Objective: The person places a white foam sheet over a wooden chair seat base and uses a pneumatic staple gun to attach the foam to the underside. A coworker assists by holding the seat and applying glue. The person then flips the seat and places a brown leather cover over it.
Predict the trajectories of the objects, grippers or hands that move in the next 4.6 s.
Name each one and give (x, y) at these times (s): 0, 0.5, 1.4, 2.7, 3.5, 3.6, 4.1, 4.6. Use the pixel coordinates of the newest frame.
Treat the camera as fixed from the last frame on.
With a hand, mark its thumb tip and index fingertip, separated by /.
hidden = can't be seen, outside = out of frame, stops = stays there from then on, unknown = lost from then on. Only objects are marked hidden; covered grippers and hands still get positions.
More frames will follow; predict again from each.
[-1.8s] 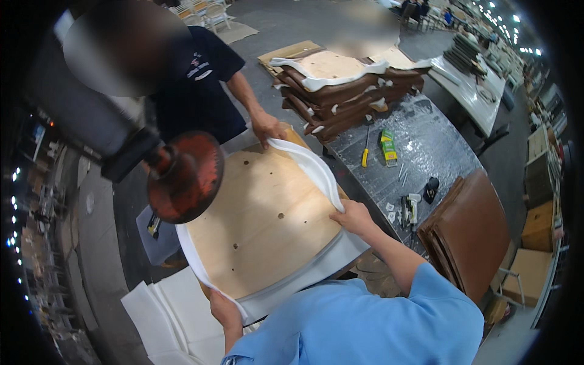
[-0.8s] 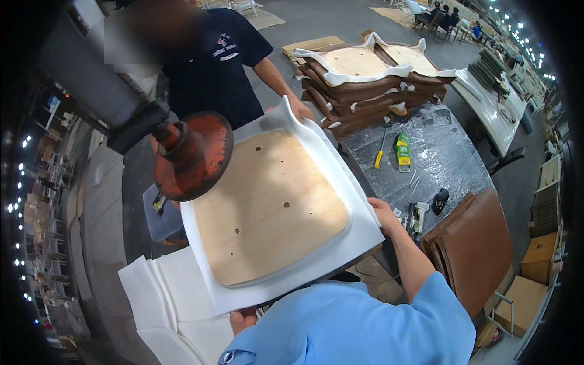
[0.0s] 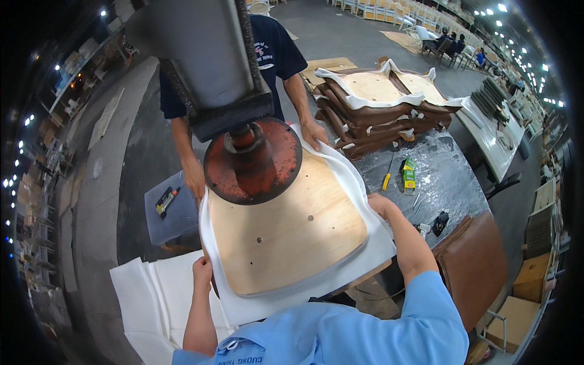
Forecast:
left hand: (214, 253)/(216, 256) (213, 252)/(215, 258) (213, 251)/(215, 257) (216, 253)/(218, 257) (216, 251)/(221, 260) (217, 249)/(221, 260) (241, 267)/(233, 270) (231, 276)/(227, 278)
right hand: (354, 204)/(356, 205) (355, 199)/(353, 194) (355, 198)/(354, 195) (359, 199)/(356, 200) (359, 193)/(361, 205) (358, 193)/(361, 205) (332, 213)/(330, 207) (343, 225)/(339, 205)

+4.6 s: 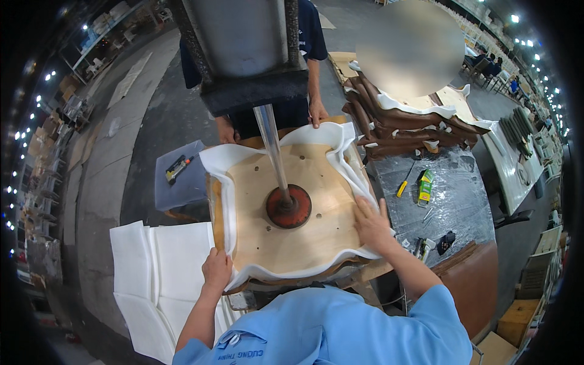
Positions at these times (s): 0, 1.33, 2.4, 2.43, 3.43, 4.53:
left hand: (229, 256)/(224, 257) (252, 294)/(261, 296) (273, 265)/(281, 273) (273, 265)/(280, 273) (275, 258)/(284, 268) (270, 273)/(279, 290)
right hand: (351, 224)/(350, 203) (338, 272)/(333, 277) (289, 268)/(280, 280) (288, 266)/(279, 280) (283, 268)/(282, 271) (319, 264)/(304, 278)

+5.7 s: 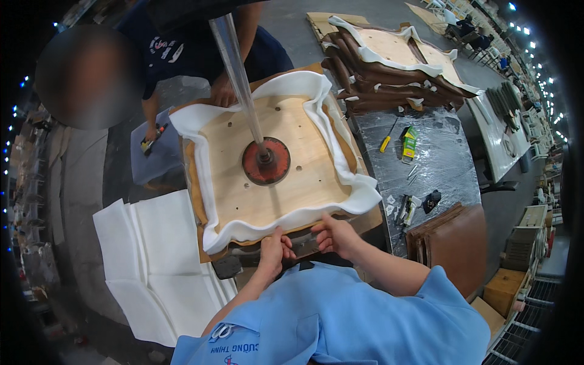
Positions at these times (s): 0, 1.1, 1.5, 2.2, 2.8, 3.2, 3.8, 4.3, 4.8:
plywood seat with white foam and leather cover: (267, 164) (270, 161) (270, 163) (266, 166) (279, 162) (280, 162) (287, 160) (282, 161) (269, 163)
grey pneumatic staple gun: (408, 209) (408, 209) (408, 209) (408, 209) (408, 209) (408, 209) (410, 214) (412, 229) (371, 232)
left hand: (279, 224)/(289, 243) (306, 217)/(318, 235) (304, 217)/(315, 233) (312, 213)/(325, 226) (302, 212)/(312, 226) (281, 217)/(290, 232) (286, 220)/(300, 231) (338, 228)/(334, 222) (328, 211)/(323, 207)
right hand: (322, 213)/(313, 232) (332, 208)/(334, 222) (369, 203)/(368, 204) (368, 193)/(369, 202) (399, 202)/(394, 211) (409, 219)/(412, 220) (407, 211)/(413, 207) (405, 228)/(407, 219) (361, 236)/(362, 228)

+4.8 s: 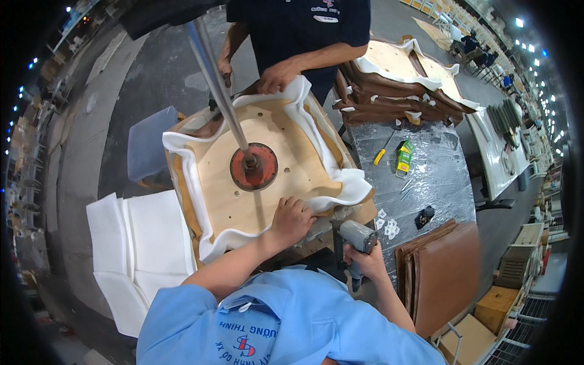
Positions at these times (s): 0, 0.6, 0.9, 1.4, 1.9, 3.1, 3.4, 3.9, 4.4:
grey pneumatic staple gun: (354, 245) (327, 214) (324, 210) (324, 205) (335, 220) (282, 238) (276, 232) (279, 233) (334, 219)
left hand: (313, 221)/(308, 216) (313, 206)/(307, 206) (314, 205)/(309, 207) (312, 208)/(311, 206) (281, 249)/(276, 238) (275, 231)/(270, 230) (276, 230)/(272, 230) (274, 228)/(272, 227) (311, 212)/(304, 203)
right hand: (344, 248)/(346, 240) (325, 218)/(330, 219) (324, 216)/(329, 214) (322, 211)/(329, 211) (328, 226)/(333, 221) (282, 246)/(289, 243) (278, 241)/(287, 239) (279, 240)/(289, 236) (327, 220)/(331, 217)

